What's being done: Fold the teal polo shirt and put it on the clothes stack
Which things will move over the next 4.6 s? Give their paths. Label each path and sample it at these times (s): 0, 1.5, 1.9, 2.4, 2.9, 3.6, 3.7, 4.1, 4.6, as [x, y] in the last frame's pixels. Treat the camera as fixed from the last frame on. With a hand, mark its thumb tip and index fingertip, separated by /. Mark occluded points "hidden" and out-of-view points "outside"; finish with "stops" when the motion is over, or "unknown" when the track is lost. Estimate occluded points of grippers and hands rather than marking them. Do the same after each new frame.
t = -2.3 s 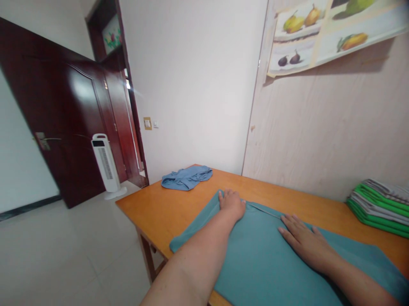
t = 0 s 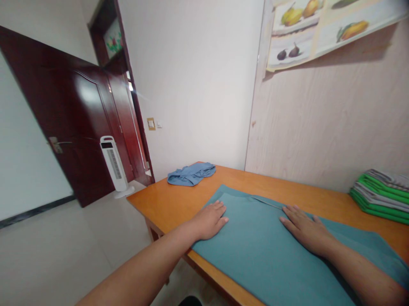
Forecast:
left hand: [229, 221]/[230, 210] [219, 223]/[218, 208] [236, 243]/[235, 221] [252, 232]/[246, 224] [249, 197]/[250, 197] [250, 197]/[249, 197] [250, 197]/[249, 197] [262, 196]/[264, 193] [276, 208]/[273, 203]

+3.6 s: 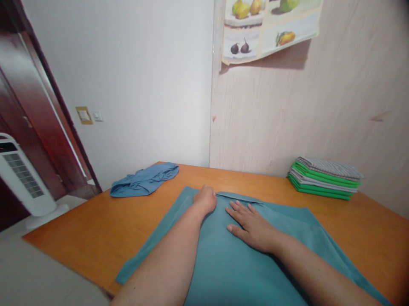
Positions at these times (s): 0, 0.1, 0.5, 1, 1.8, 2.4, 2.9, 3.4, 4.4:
teal polo shirt: [229, 245] [229, 245] [229, 245] [234, 247] stops
left hand: [215, 196]/[213, 197] [214, 197]/[213, 197] [225, 195]/[227, 191] [238, 205]/[235, 199] [239, 209]/[235, 199] unknown
right hand: [229, 229]/[225, 209] [229, 229]/[225, 209] [229, 229]/[225, 208] [246, 202]/[241, 205] [264, 207]/[263, 214] [272, 207]/[273, 211] [292, 198]/[292, 199] [288, 196]/[289, 195] [297, 196]/[297, 198]

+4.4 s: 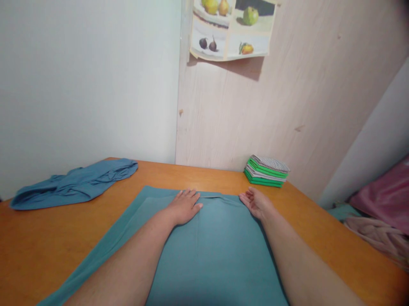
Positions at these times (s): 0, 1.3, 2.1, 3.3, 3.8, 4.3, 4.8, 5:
right hand: [250, 189]/[250, 190] [272, 187]/[271, 188] [243, 234]/[247, 218] unknown

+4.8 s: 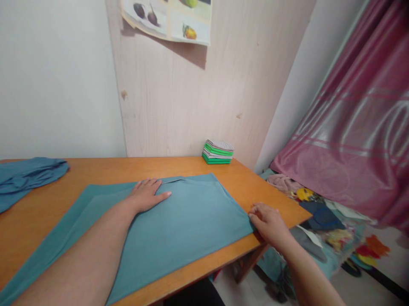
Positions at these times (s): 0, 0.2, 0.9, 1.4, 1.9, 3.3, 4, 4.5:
right hand: [251, 215]/[250, 216] [235, 212]/[234, 203] [215, 214]/[220, 200] [206, 204]/[212, 192] [188, 189]/[194, 180] [194, 184]/[200, 179] [193, 185]/[200, 179] [181, 195]/[184, 183]

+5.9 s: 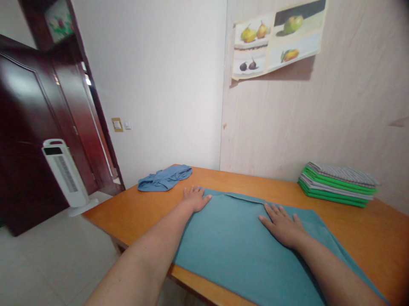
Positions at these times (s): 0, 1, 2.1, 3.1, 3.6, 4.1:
left hand: [212, 196]/[205, 190] [229, 203]/[228, 200] [223, 204]/[217, 196] [224, 222]/[215, 208] [209, 221]/[203, 206] [228, 228]/[224, 212]

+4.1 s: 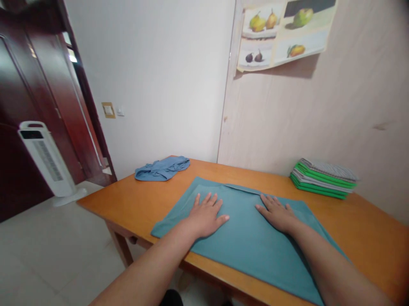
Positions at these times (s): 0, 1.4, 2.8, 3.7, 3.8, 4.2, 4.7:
right hand: [257, 206]/[262, 196] [240, 216]/[248, 205] [306, 255]/[317, 242] [293, 258]/[293, 239] [293, 257]/[294, 238] [293, 254]/[297, 237] [298, 211]/[298, 206]

